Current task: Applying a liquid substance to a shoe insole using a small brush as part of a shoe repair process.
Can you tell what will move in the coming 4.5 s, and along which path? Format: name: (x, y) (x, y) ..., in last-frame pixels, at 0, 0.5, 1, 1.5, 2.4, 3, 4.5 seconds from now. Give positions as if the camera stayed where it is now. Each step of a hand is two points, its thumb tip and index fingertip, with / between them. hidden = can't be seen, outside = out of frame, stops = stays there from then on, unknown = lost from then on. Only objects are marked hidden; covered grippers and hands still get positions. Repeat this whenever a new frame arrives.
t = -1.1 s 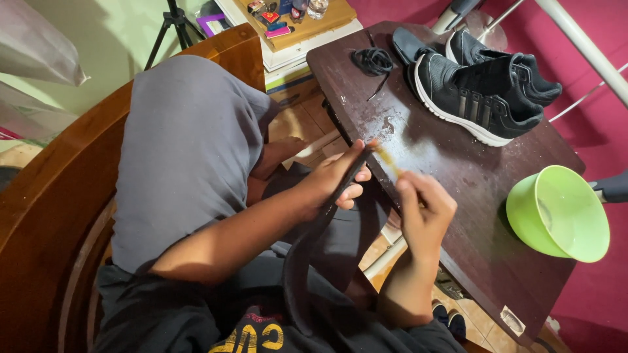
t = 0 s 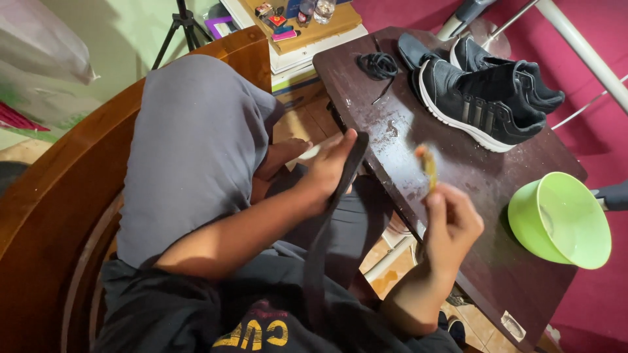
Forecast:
dark shoe insole: (334, 204) (357, 175) (391, 199) (385, 151) (395, 164) (394, 161) (369, 193)
yellow toothbrush: (431, 178) (400, 193) (443, 202) (478, 181) (399, 174) (414, 172) (407, 168)
left hand: (354, 129)/(352, 158) (363, 129)/(356, 119) (370, 184)/(381, 165) (351, 154)/(351, 135) (362, 173)/(364, 168) (359, 171)/(364, 165) (366, 187)/(358, 192)
right hand: (427, 192)/(424, 188) (373, 218)/(389, 199) (413, 221)/(440, 197) (469, 203)/(483, 180) (404, 199)/(398, 188) (415, 195)/(412, 188) (413, 193)/(409, 187)

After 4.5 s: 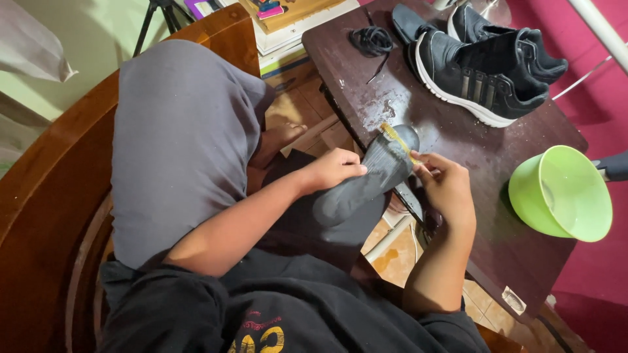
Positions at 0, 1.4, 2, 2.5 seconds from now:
dark shoe insole: (367, 176) (355, 174) (359, 157) (430, 135)
yellow toothbrush: (405, 149) (422, 159) (446, 146) (464, 115)
left hand: (364, 170)/(356, 176) (352, 167)/(340, 174) (363, 148)/(347, 152) (427, 169)/(418, 164)
right hand: (412, 174)/(408, 169) (431, 182)/(427, 170) (451, 170)/(454, 150) (448, 143)/(457, 137)

